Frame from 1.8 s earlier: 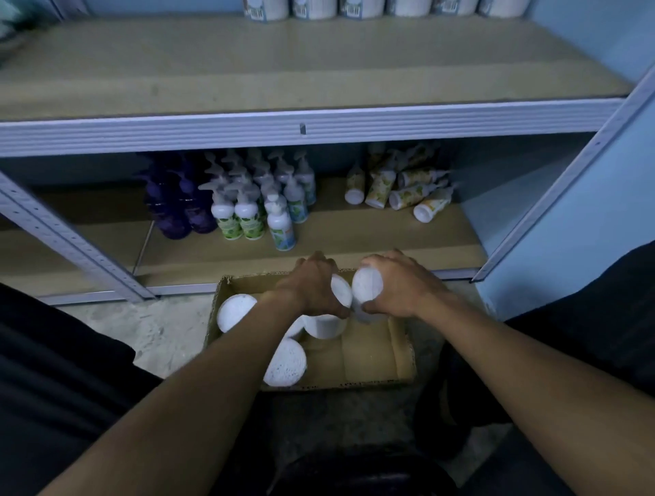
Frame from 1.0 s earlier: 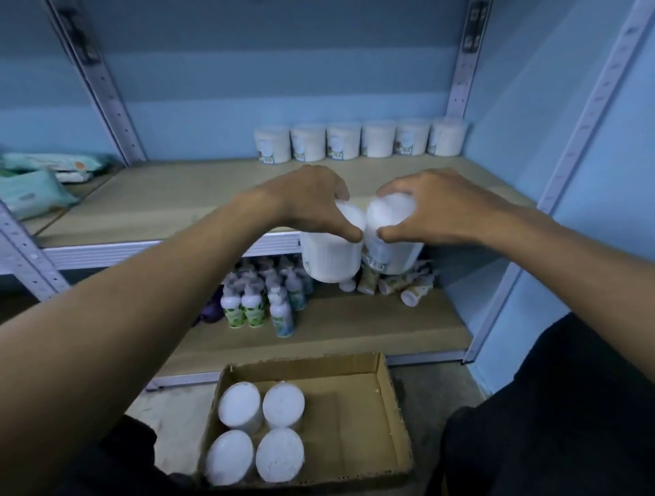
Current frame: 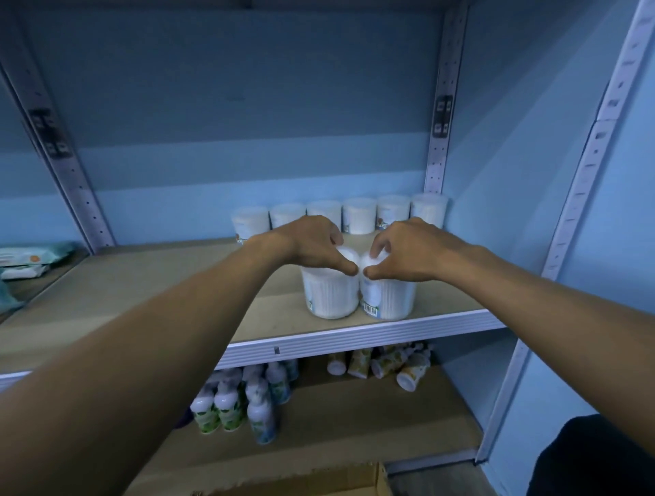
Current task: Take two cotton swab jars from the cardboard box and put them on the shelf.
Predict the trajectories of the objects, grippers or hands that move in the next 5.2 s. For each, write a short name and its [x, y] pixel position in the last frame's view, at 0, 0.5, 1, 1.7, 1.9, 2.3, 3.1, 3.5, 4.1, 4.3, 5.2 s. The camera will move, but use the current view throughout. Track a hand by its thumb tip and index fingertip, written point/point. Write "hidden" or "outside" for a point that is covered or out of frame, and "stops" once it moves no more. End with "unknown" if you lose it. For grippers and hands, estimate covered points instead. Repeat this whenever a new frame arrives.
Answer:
white cotton swab jar: [331, 286] [330, 289] [333, 289] [387, 266] [392, 260] [400, 248] [407, 234] [404, 231] [407, 228] stops
white cotton swab jar: [388, 286] [386, 284] [386, 286] [437, 264] [442, 256] [446, 244] [448, 229] [446, 228] stops
left hand: [357, 268]/[339, 245] [355, 276]/[345, 248] [345, 284]/[345, 258] [403, 260]/[400, 239] [411, 251]/[407, 230] [418, 238]/[412, 221] [425, 225]/[419, 208] [422, 223]/[415, 207] [419, 227]/[417, 198] [411, 231]/[410, 207] [345, 360]/[344, 327]
right hand: [362, 273]/[371, 258] [368, 277]/[370, 245] [390, 277]/[373, 258] [440, 260]/[427, 242] [442, 254]/[431, 236] [448, 240]/[437, 226] [448, 225]/[440, 214] [442, 222]/[436, 212] [443, 225]/[439, 203] [447, 228]/[440, 206] [375, 346]/[377, 325]

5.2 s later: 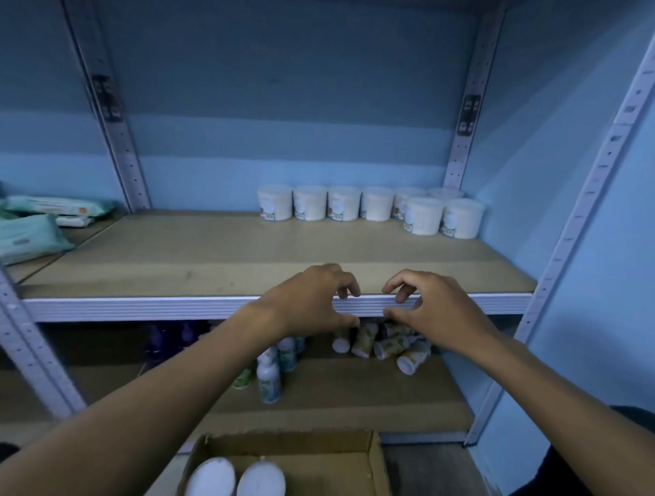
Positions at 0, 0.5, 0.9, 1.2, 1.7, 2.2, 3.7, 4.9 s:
white cotton swab jar: [212, 479] [212, 479] [212, 479] [212, 479] [215, 489] [217, 490] [237, 438] [298, 256]
white cotton swab jar: [262, 481] [262, 481] [262, 481] [262, 481] [250, 492] [247, 494] [286, 420] [358, 259]
left hand: [356, 319]/[358, 292] [265, 388]/[272, 354] [229, 443]/[231, 391] [226, 481]/[223, 419] outside/[226, 452] outside/[229, 458] [258, 442]/[254, 403] [329, 251]/[328, 217]
right hand: [384, 311]/[387, 293] [295, 376]/[300, 358] [253, 437]/[260, 393] [238, 473]/[248, 419] outside/[246, 452] outside/[244, 463] [278, 442]/[274, 390] [340, 253]/[338, 219]

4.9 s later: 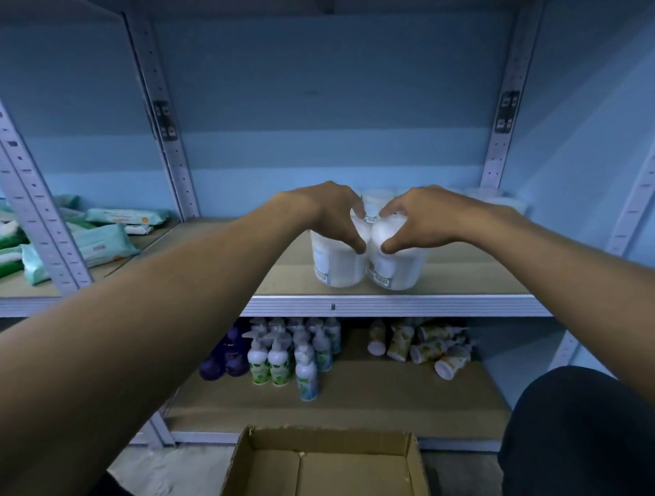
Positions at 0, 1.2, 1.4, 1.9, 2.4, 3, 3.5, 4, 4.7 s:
white cotton swab jar: [339, 254] [355, 261] [355, 259] [358, 244] [360, 232] [374, 222] [383, 220] stops
white cotton swab jar: [396, 256] [404, 265] [403, 261] [402, 246] [400, 232] [411, 224] [418, 220] stops
left hand: [368, 248]/[366, 217] [360, 258]/[369, 235] [361, 255]/[370, 234] [365, 240]/[372, 220] [368, 227]/[372, 208] [382, 218]/[386, 201] [393, 219]/[394, 203] [397, 219]/[395, 198] [383, 245]/[378, 213]
right hand: [379, 250]/[375, 219] [407, 258]/[392, 244] [407, 255]/[391, 241] [399, 244]/[390, 230] [398, 229]/[390, 217] [409, 219]/[402, 208] [417, 218]/[411, 208] [418, 216]/[411, 204] [407, 240]/[400, 215]

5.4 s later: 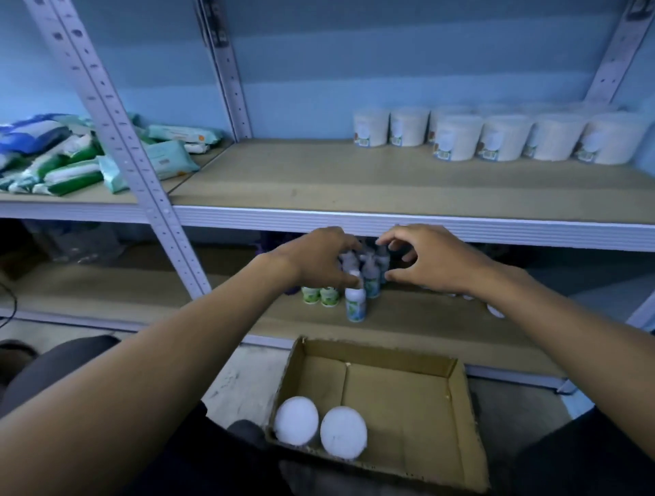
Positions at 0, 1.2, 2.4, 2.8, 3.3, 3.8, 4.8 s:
white cotton swab jar: [297, 421] [294, 424] [300, 421] [305, 390] [317, 329] [345, 243] [364, 163]
white cotton swab jar: [344, 433] [334, 432] [336, 423] [347, 383] [371, 334] [415, 249] [420, 170]
left hand: [361, 283]/[358, 251] [315, 439]/[315, 392] [315, 439]/[312, 395] [325, 395]/[320, 353] [349, 318]/[346, 277] [378, 226]/[370, 184] [388, 166]/[372, 141]
right hand: [386, 275]/[379, 243] [322, 440]/[335, 400] [317, 436]/[336, 404] [333, 397]/[345, 362] [356, 326]/[357, 286] [387, 234]/[387, 191] [392, 165]/[399, 154]

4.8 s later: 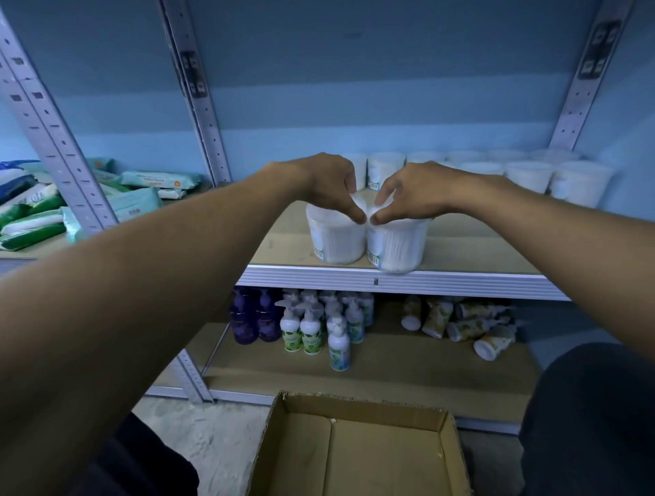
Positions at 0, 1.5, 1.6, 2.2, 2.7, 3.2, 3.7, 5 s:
white cotton swab jar: [337, 231] [339, 218] [340, 212] [345, 192] [347, 187] [349, 185] [357, 184] [358, 178]
white cotton swab jar: [396, 237] [390, 221] [389, 216] [388, 196] [389, 190] [388, 189] [388, 184] [394, 179]
left hand: [366, 219]/[350, 192] [350, 213]/[355, 192] [351, 207]/[356, 187] [355, 188]/[358, 171] [358, 184]/[360, 168] [359, 180]/[361, 164] [368, 185]/[366, 163] [534, 195]/[533, 162]
right hand: [370, 219]/[377, 206] [386, 217]/[377, 196] [388, 211]/[376, 191] [386, 191]/[376, 174] [386, 186]/[380, 170] [387, 182]/[380, 166] [399, 183]/[389, 162] [554, 197]/[564, 166]

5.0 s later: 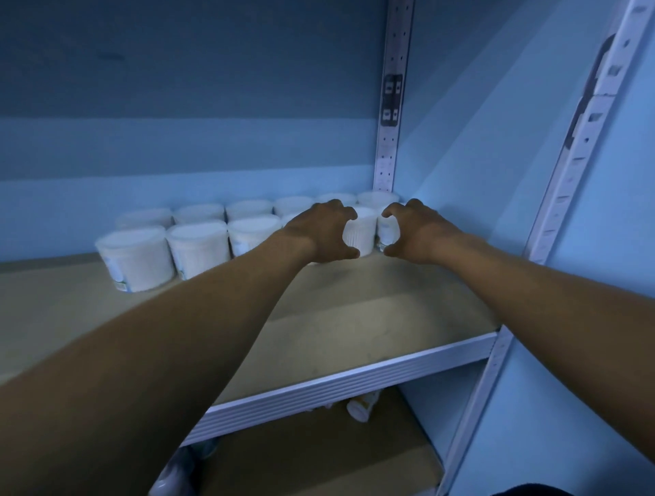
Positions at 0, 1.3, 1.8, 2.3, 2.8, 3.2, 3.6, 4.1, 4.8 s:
white cotton swab jar: [356, 232] [357, 238] [364, 250] [371, 273] [377, 292] [379, 303] [378, 301] [389, 306] [387, 306]
white cotton swab jar: [390, 230] [403, 236] [416, 249] [430, 271] [447, 294] [453, 303] [453, 301] [460, 300] [460, 302]
left hand: [359, 252]/[354, 213] [370, 239]/[374, 207] [380, 254]/[383, 217] [388, 279]/[391, 234] [399, 303]/[395, 250] [415, 316]/[401, 256] [395, 304]/[396, 247] [434, 311]/[387, 268] [415, 306]/[390, 270]
right hand: [380, 249]/[384, 213] [389, 233]/[386, 210] [397, 245]/[398, 219] [406, 255]/[415, 240] [419, 271]/[424, 262] [434, 289]/[429, 269] [425, 286]/[437, 251] [454, 293]/[438, 264] [446, 291]/[433, 259]

